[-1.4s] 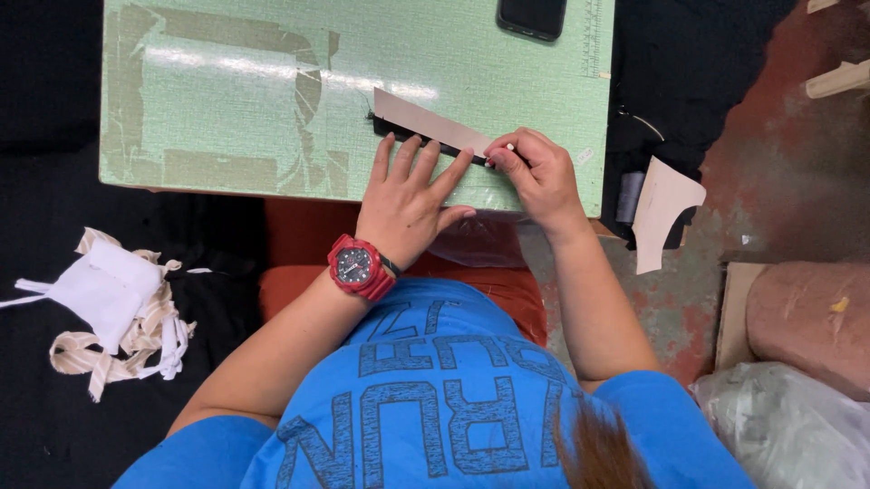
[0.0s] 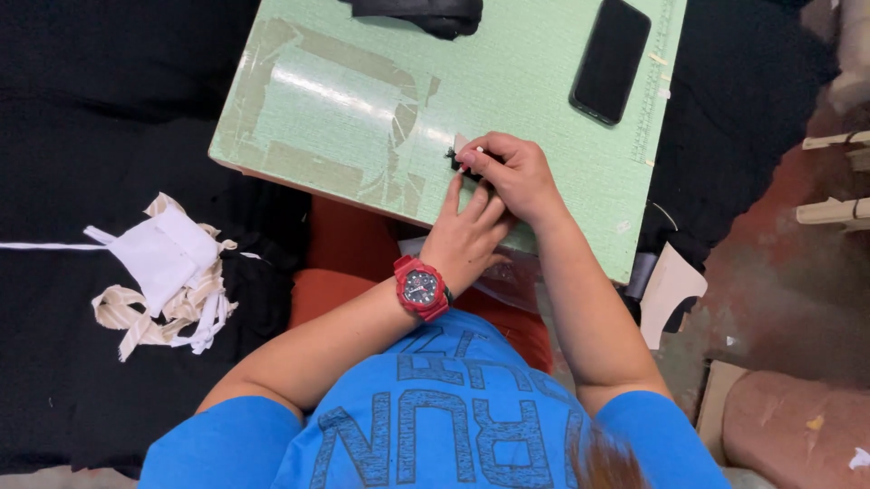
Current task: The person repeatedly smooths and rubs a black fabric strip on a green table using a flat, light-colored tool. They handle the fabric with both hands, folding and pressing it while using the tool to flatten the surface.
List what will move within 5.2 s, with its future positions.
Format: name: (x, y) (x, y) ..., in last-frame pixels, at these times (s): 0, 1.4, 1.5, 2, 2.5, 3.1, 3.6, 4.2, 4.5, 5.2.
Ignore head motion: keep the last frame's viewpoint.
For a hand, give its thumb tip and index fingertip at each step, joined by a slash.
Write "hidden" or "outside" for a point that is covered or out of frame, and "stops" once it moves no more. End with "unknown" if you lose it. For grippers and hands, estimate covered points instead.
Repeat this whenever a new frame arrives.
beige cardboard template strip: (465, 145) (564, 151) stops
red marking pencil with white tip: (470, 159) (595, 149) (588, 171) (483, 161) (453, 158) (507, 151) (487, 163) (538, 160) (528, 166) (634, 162)
black fabric strip: (470, 168) (496, 184) (495, 194) (462, 172) (482, 174) (479, 174) (469, 174) (486, 173) stops
left hand: (506, 260)/(515, 208) (472, 196)/(474, 178) (488, 199)/(484, 188) (436, 212)/(443, 173) (442, 229)/(442, 176) (451, 237)/(454, 177) (459, 241)/(466, 181) (462, 239)/(469, 181) (463, 238)/(470, 182) (472, 178)/(466, 141)
right hand: (463, 152)/(459, 154) (597, 140)/(583, 147) (590, 161)/(578, 166) (473, 154)/(472, 148) (442, 151)/(442, 156) (499, 143)/(497, 149) (477, 158)/(478, 160) (531, 154)/(531, 155) (518, 160)/(518, 162) (630, 152)/(625, 159)

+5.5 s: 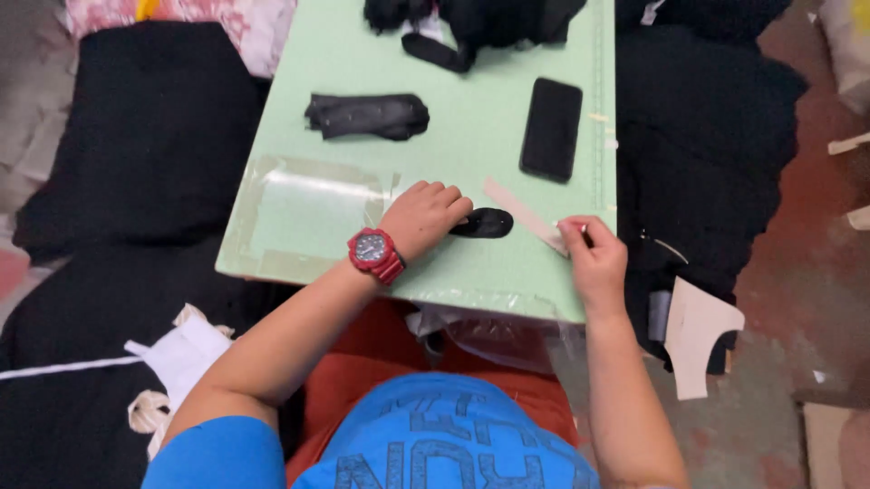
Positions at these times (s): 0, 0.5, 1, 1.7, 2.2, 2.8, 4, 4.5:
black fabric strip: (468, 221) (368, 119) stops
black fabric strip: (435, 53) (435, 53) (466, 62) (426, 241) (396, 236) (395, 230) (390, 225) (455, 269)
curved black fabric strip stack: (435, 53) (435, 53) (466, 62) (426, 240) (397, 235) (397, 228) (393, 225) (394, 219)
left hand: (470, 216)/(458, 212) (395, 65)/(397, 44) (476, 74)/(474, 73) (409, 280)/(424, 265) (370, 261)/(368, 249) (370, 245)/(372, 248) (364, 227)/(360, 221) (419, 270)/(419, 281)
right hand: (563, 224)/(562, 224) (562, 219)/(560, 218) (566, 218)/(564, 219) (484, 249)/(452, 231) (441, 244)/(441, 210) (442, 229)/(441, 217) (416, 237)/(414, 211) (492, 269)/(493, 266)

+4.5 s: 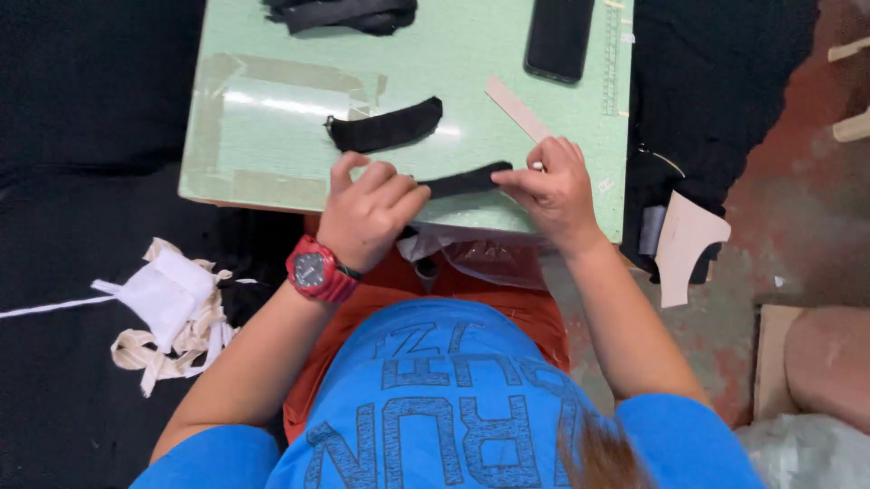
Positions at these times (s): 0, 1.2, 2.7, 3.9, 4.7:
beige cardboard template strip: (525, 118) (525, 118) (525, 118) (519, 110) (496, 157)
black fabric strip: (459, 182) (467, 192) (610, 201) (492, 174) (497, 170)
left hand: (420, 184)/(419, 197) (424, 197)/(409, 187) (615, 203)/(612, 199) (474, 203)/(496, 187) (521, 235)/(523, 181)
right hand: (498, 182)/(498, 179) (506, 192)/(522, 175) (605, 208)/(618, 204) (559, 158)/(571, 149) (538, 176)/(544, 167)

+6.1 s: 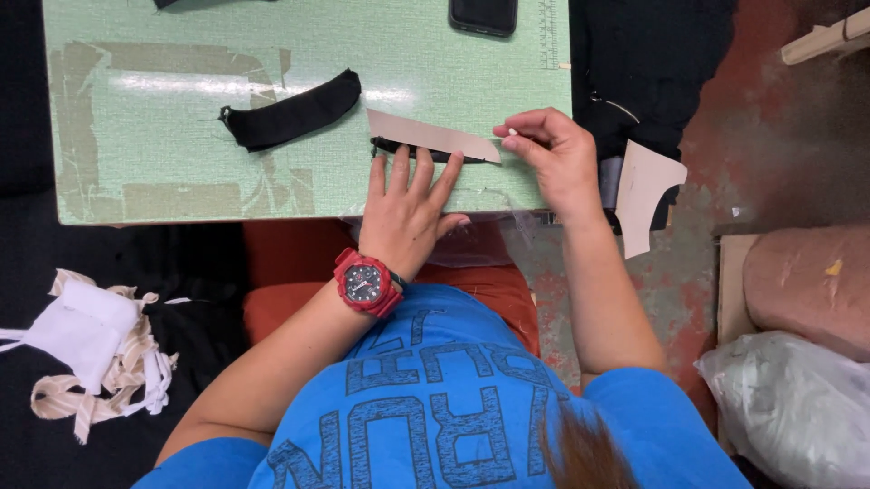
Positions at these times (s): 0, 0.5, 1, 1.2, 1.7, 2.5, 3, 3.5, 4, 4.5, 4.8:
beige cardboard template strip: (434, 137) (434, 137) (434, 137) (434, 137) (434, 137) (434, 137) (434, 137) (434, 137) (434, 137) (456, 103) (461, 99)
red marking pencil with white tip: (508, 133) (503, 141) (524, 140) (516, 145) (498, 154) (451, 93) (420, 109) (383, 134) (382, 131) (477, 49) (523, 52)
black fabric strip: (430, 152) (429, 152) (429, 151) (431, 154) (429, 152) (421, 150) (413, 150) (382, 142) (396, 140) (444, 138) (458, 146)
left hand: (467, 216)/(458, 152) (467, 216)/(458, 152) (467, 216)/(458, 152) (468, 216)/(459, 153) (467, 215)/(457, 153) (463, 218)/(452, 153) (417, 212)/(392, 149) (391, 213)/(366, 147) (394, 212)/(366, 148) (401, 161)/(399, 118) (444, 157)/(433, 152)
right hand: (499, 143)/(504, 119) (498, 146)/(505, 136) (523, 145)/(531, 130) (501, 169)/(513, 139) (498, 154)/(491, 150) (455, 87)/(453, 95) (418, 99)/(419, 100) (376, 130)/(375, 129) (363, 138)/(379, 135) (478, 37)/(477, 55) (524, 39)/(519, 60)

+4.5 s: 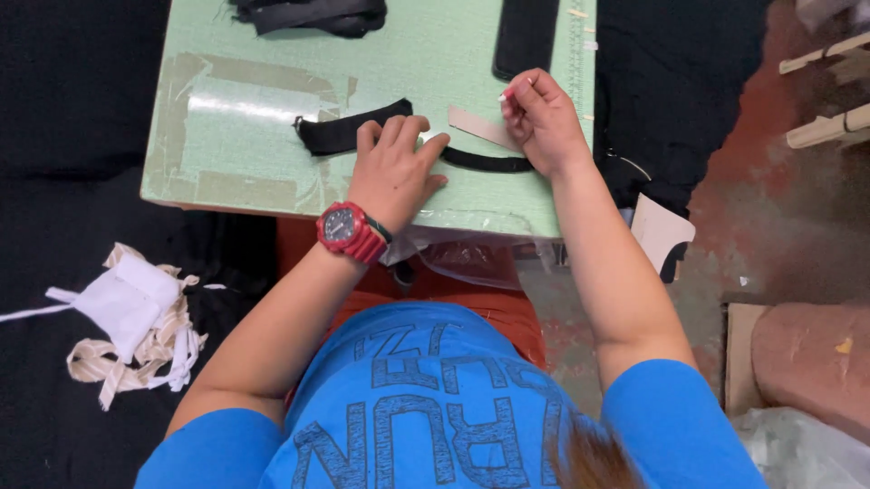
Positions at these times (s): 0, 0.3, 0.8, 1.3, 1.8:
red marking pencil with white tip: (515, 90) (555, 95) (451, 150) (448, 163) (478, 144)
black fabric strip: (478, 162) (490, 169) (446, 168) (448, 165) (442, 173)
left hand: (438, 178)/(442, 140) (476, 177)/(467, 172) (452, 235)/(450, 195) (437, 240)/(432, 199) (428, 235)/(418, 203)
right hand: (516, 80)/(514, 95) (557, 84)/(551, 101) (443, 152)/(445, 149) (440, 168)/(443, 163) (476, 137)/(476, 147)

